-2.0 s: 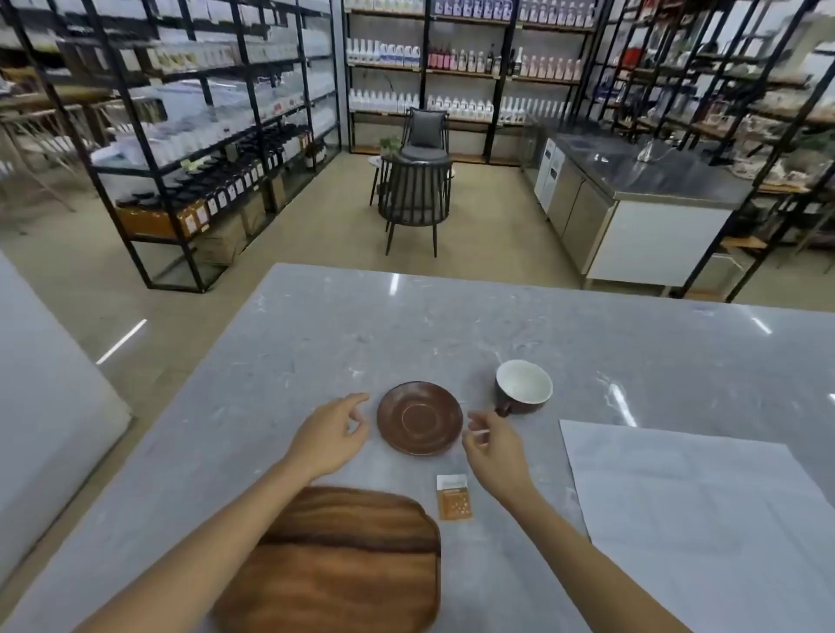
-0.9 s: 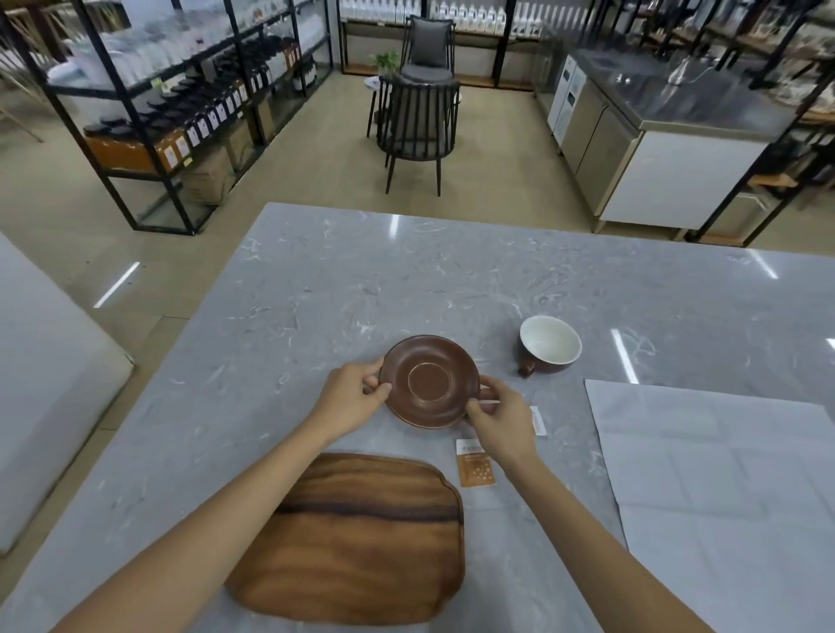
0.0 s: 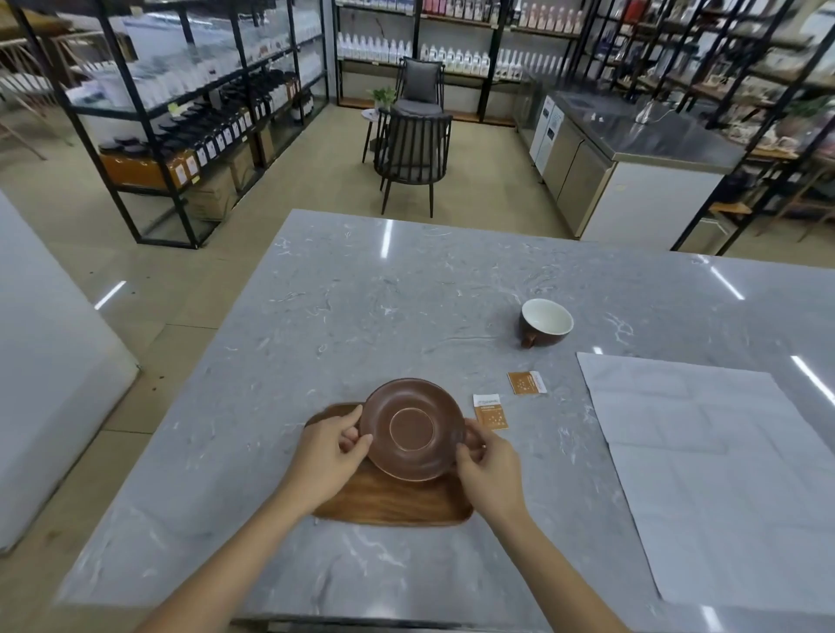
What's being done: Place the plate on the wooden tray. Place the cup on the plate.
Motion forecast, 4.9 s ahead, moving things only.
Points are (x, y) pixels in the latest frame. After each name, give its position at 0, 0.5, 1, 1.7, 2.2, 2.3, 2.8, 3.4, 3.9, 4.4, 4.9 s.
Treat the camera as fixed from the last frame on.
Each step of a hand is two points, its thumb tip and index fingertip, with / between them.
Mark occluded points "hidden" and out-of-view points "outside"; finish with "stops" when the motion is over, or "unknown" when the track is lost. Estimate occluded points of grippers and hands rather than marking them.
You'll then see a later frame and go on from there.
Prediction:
brown saucer: (411, 429) (409, 453) (409, 456) (407, 463) stops
brown cup with white interior: (544, 322) (544, 322) (544, 322) (544, 322) (544, 322) (544, 322) (544, 322) (545, 319) (531, 310) (498, 322) (454, 380)
left hand: (370, 436)/(364, 401) (366, 461)/(356, 423) (369, 465)/(358, 428) (378, 408)/(376, 395) (460, 333)/(461, 326) (473, 326)/(472, 319) (527, 317)/(520, 296) (528, 329)/(535, 301) (522, 323)/(525, 289) (492, 341)/(482, 295) (449, 411)/(439, 348)
right hand: (464, 450)/(449, 421) (460, 471)/(450, 440) (461, 473)/(456, 442) (479, 436)/(475, 428) (534, 372)/(528, 368) (539, 367)/(532, 363) (531, 342)/(530, 341) (529, 341)/(517, 340) (523, 337)/(509, 338) (496, 360)/(477, 364) (455, 429)/(435, 437)

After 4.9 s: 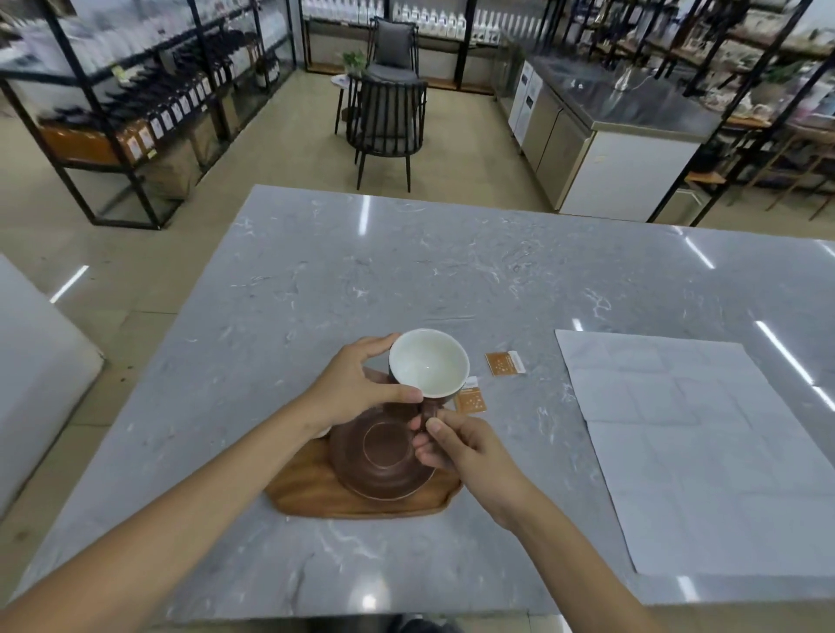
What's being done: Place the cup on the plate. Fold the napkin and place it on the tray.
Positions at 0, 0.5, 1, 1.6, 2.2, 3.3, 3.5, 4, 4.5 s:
brown cup with white interior: (428, 367) (393, 418) (386, 432) (386, 431) (387, 431) (410, 441) stops
white napkin: (691, 433) (691, 433) (691, 433) (691, 433) (691, 433) (691, 433) (691, 433) (691, 433) (673, 436)
left hand: (422, 401)/(412, 334) (387, 460)/(383, 388) (380, 475)/(377, 402) (375, 473)/(367, 402) (373, 473)/(364, 399) (626, 556)/(625, 522) (695, 568)/(678, 512) (683, 613)/(678, 584) (647, 511)/(652, 516)
right hand: (430, 419)/(408, 429) (397, 478)/(376, 488) (391, 493)/(370, 499) (411, 457)/(421, 409) (409, 457)/(424, 408) (671, 516)/(655, 506) (757, 540)/(742, 518) (782, 625)/(767, 559) outside

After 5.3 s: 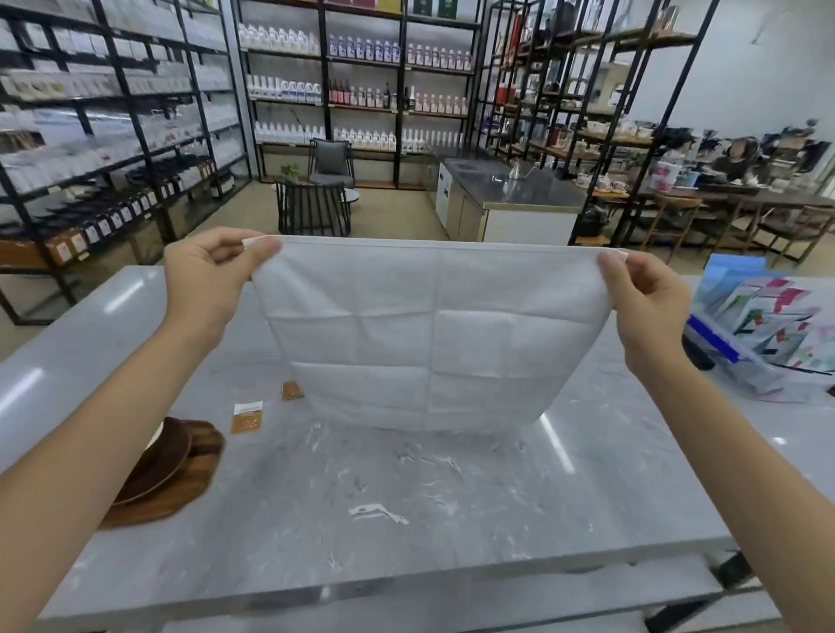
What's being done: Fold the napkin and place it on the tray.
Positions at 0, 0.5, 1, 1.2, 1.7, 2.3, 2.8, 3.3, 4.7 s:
white napkin: (433, 333) (422, 400) (409, 413) (411, 435) (410, 454) (412, 460) (412, 458) (414, 459) (407, 469)
left hand: (273, 238)/(268, 237) (282, 238)/(276, 242) (297, 334)/(298, 332) (285, 377)/(287, 374) (276, 495)/(283, 493) (278, 517)/(282, 514) (283, 452)/(286, 452) (278, 509)/(283, 501) (389, 442)/(391, 414)
right hand: (613, 249)/(606, 247) (569, 254)/(563, 261) (529, 332)/(525, 336) (535, 363)/(534, 366) (541, 472)/(537, 468) (545, 517)/(542, 509) (551, 455)/(548, 450) (551, 520)/(544, 505) (412, 451)/(408, 424)

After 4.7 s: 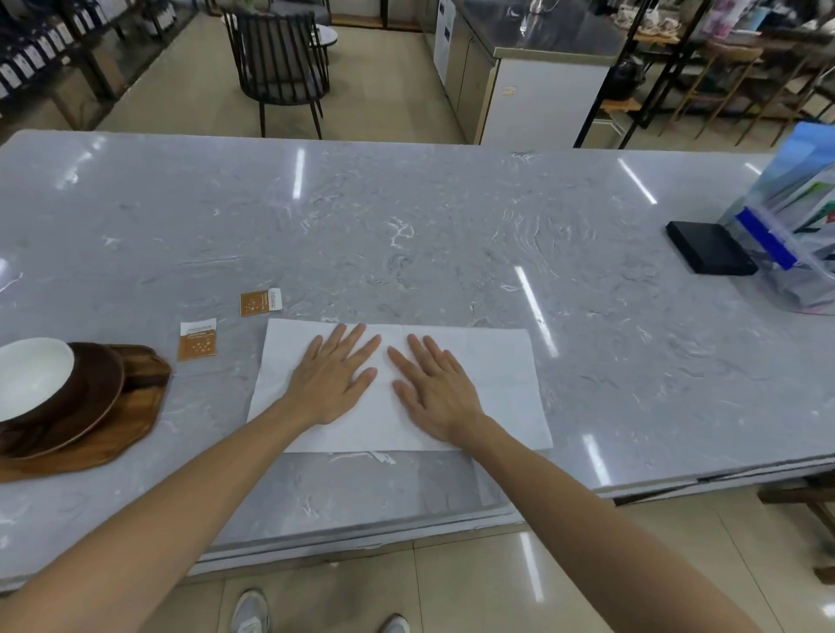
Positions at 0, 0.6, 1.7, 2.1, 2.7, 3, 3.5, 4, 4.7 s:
white napkin: (395, 388) (396, 385) (374, 402) (377, 392) (407, 407) (416, 427) (421, 388) stops
left hand: (372, 368)/(375, 334) (314, 348)/(315, 317) (313, 444)/(297, 393) (309, 508)/(318, 435) (318, 527)/(336, 509) (325, 519)/(332, 517) (357, 330)/(361, 329) (372, 320)/(371, 320) (404, 342)/(398, 307)
right hand: (400, 380)/(395, 347) (497, 345)/(496, 319) (406, 354)/(399, 326) (355, 464)/(358, 433) (438, 507)/(418, 489) (489, 505)/(477, 494) (507, 360)/(499, 359) (484, 341)/(482, 343) (441, 348)/(461, 319)

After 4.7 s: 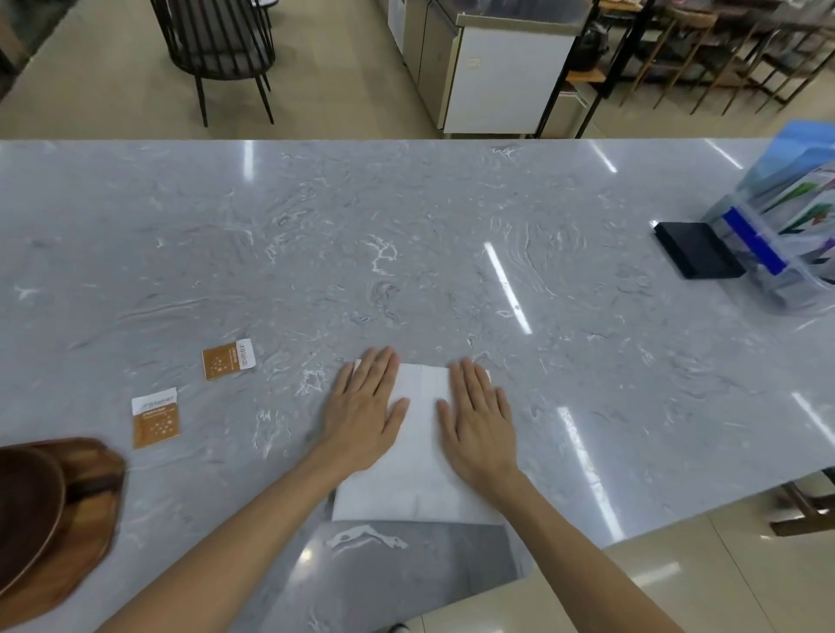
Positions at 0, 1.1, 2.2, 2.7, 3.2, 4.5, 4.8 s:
white napkin: (419, 444) (418, 494) (391, 593) (363, 480) (369, 518) (368, 495) (374, 477)
left hand: (403, 396)/(391, 352) (379, 558)/(403, 500) (275, 548)/(290, 508) (288, 425)/(300, 415) (290, 561)/(301, 551) (330, 545)/(340, 482) (376, 607)/(366, 525)
right hand: (444, 399)/(462, 362) (458, 623)/(456, 548) (504, 511)/(501, 504) (424, 408)/(425, 405) (456, 508)/(448, 499) (407, 451)/(396, 406) (390, 402)/(375, 360)

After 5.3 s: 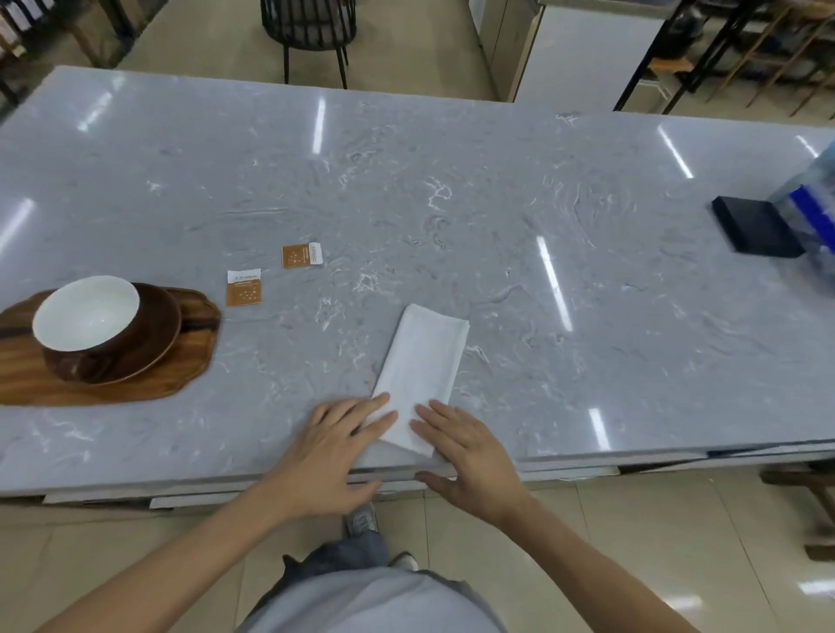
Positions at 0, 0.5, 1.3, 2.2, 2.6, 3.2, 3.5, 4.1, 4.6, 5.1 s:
white napkin: (419, 375) (426, 447) (426, 418) (426, 418) (432, 416) (425, 423) (425, 427) (425, 420) (426, 412) (432, 404)
left hand: (381, 480)/(394, 415) (379, 510)/(401, 489) (399, 404)/(401, 397) (394, 401)/(384, 381) (425, 411)/(425, 367) (411, 441)/(418, 397) (403, 468)/(413, 413) (393, 448)/(405, 424) (394, 408)/(384, 419) (405, 385)/(402, 369)
right hand: (417, 472)/(415, 423) (468, 504)/(451, 489) (459, 430)/(463, 421) (468, 387)/(462, 392) (445, 406)/(452, 377) (438, 438)/(440, 397) (441, 473)/(440, 415) (460, 450)/(450, 427) (461, 414)/(462, 408) (464, 402)/(458, 384)

